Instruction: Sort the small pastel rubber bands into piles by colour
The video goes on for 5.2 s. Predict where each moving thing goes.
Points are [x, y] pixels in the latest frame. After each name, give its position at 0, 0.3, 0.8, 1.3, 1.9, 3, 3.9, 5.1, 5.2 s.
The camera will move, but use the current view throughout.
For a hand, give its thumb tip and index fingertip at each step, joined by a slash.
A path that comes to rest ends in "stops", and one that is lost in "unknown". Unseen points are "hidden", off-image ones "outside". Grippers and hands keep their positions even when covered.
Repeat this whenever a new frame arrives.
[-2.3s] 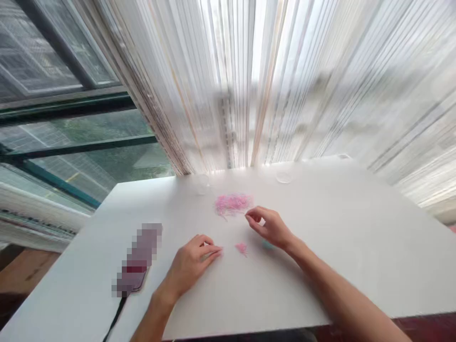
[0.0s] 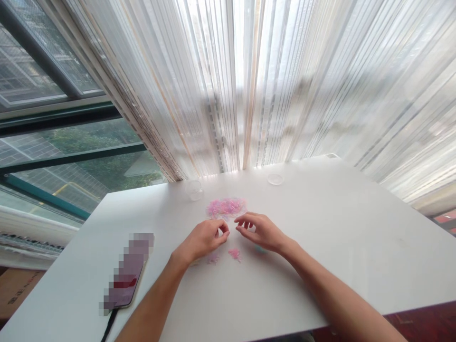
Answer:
pink rubber band: [229, 233] [232, 234] [231, 233] [230, 235] [230, 236] [234, 250] [233, 254] [232, 262] [234, 263]
left hand: [227, 233]/[227, 238] [228, 235]/[230, 237] [226, 235]/[227, 234] [227, 236]/[227, 234] [225, 237]/[223, 236] [233, 253]/[231, 251] [231, 252]/[230, 245] [226, 263]/[230, 268] [224, 262]/[226, 268]
right hand: [239, 229]/[234, 227] [236, 235]/[232, 238] [235, 234]/[232, 236] [231, 236]/[232, 240] [236, 239]/[235, 243] [244, 225]/[243, 230] stops

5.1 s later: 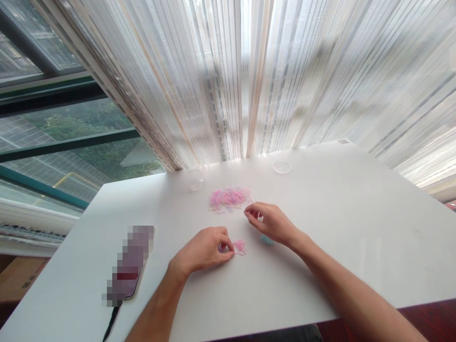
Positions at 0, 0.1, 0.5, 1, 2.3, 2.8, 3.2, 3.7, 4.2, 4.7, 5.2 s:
pink rubber band: [236, 253] [237, 253] [238, 254] [236, 263] [221, 268] [224, 266] [224, 263] [234, 266] [245, 253] [243, 249] [244, 248]
left hand: [229, 253]/[233, 258] [227, 252]/[230, 258] [230, 256]/[233, 259] [213, 250]/[213, 254] [216, 272]/[220, 270] [216, 270]/[220, 269] [217, 268]/[220, 266] [223, 270]/[226, 268] [236, 264]/[240, 258] [237, 257]/[240, 248] [237, 257]/[241, 247]
right hand: [248, 215]/[246, 219] [249, 215]/[246, 219] [249, 215]/[246, 219] [249, 215]/[246, 219] [230, 268]/[226, 260] [233, 269]/[227, 269] [237, 268]/[227, 265] [248, 268]/[241, 270] [255, 253]/[250, 251] [252, 253]/[249, 251] [251, 253]/[249, 253]

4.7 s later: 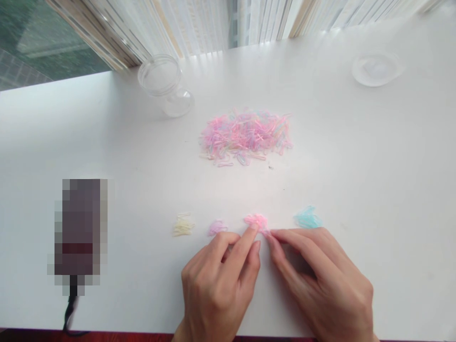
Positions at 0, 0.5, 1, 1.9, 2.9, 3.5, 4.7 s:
pale pink rubber band: hidden hidden hidden hidden hidden [254, 140] [282, 173]
left hand: [250, 242]/[255, 228] [248, 240]/[258, 227] [250, 240]/[260, 226] [254, 237]/[254, 227] [206, 237]/[213, 238] [246, 146]/[254, 146] [283, 169]/[273, 192]
right hand: [278, 241]/[273, 239] [276, 239]/[272, 240] [278, 238]/[272, 236] [278, 236]/[271, 236] [331, 274]/[317, 275] [318, 139]/[321, 159] [350, 158]/[327, 174]

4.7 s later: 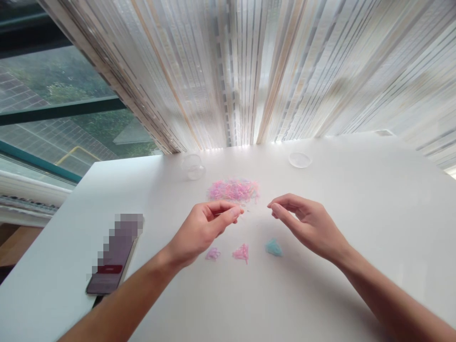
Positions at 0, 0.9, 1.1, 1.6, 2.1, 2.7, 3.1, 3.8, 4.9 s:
pale pink rubber band: [243, 211] [231, 289] [234, 290] [234, 290] [242, 279] [248, 256] [246, 255] [247, 255] [251, 255]
left hand: [241, 209]/[241, 221] [235, 289]/[229, 296] [234, 294]/[227, 295] [229, 293]/[225, 297] [232, 286]/[232, 287] [233, 287]/[239, 282] [233, 285]/[238, 282] [233, 284]/[239, 281] [240, 288]/[242, 292]
right hand: [272, 206]/[269, 213] [242, 291]/[238, 298] [241, 291]/[239, 298] [242, 291]/[239, 297] [251, 281]/[248, 288] [255, 264]/[250, 261] [255, 262]/[250, 260] [254, 260]/[252, 261] [260, 256]/[256, 262]

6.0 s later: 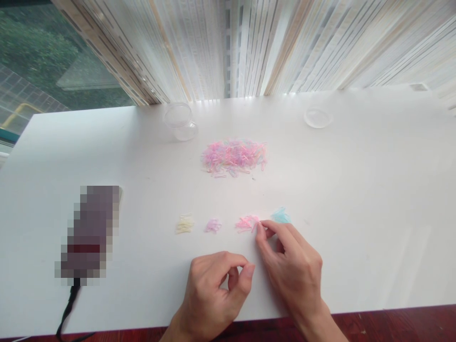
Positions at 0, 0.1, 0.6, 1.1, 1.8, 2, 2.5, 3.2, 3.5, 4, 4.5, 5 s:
left hand: [247, 262]/[247, 274] [246, 261]/[247, 275] [251, 245]/[256, 233] [249, 244]/[255, 233] [242, 250]/[250, 240] [239, 249]/[246, 240] [245, 251]/[250, 242] [244, 247]/[246, 232] stops
right hand: [264, 225]/[260, 227] [265, 226]/[262, 228] [274, 228]/[271, 231] [269, 226]/[264, 229] [269, 226]/[264, 226] [267, 226]/[262, 225] [264, 227]/[260, 225] [266, 232]/[261, 234] [263, 231]/[258, 234] [260, 233]/[254, 233] [265, 231]/[258, 229] [265, 230]/[256, 227]

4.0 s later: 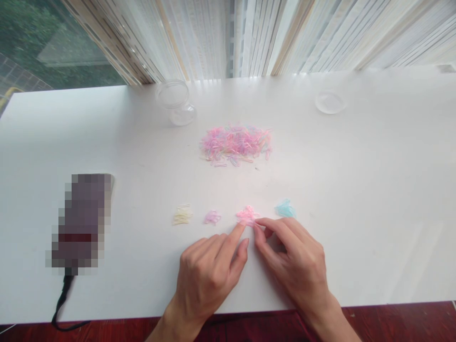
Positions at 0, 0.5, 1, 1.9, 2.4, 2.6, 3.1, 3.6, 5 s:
pinkish-purple rubber band: hidden hidden hidden hidden hidden hidden [213, 132] [212, 131] [252, 275]
left hand: [242, 238]/[244, 226] [241, 238]/[246, 227] [242, 238]/[245, 225] [218, 183]/[227, 173] [208, 149]/[214, 137] [202, 142]/[205, 132] [207, 133]/[213, 137] [210, 129]/[212, 136] [238, 277]/[247, 292]
right hand: [262, 225]/[256, 225] [268, 223]/[260, 221] [267, 222]/[258, 219] [307, 237]/[295, 231] [304, 238]/[292, 233] [302, 239]/[292, 234] [305, 239]/[292, 235] [303, 239]/[290, 235] [260, 284]/[258, 267]

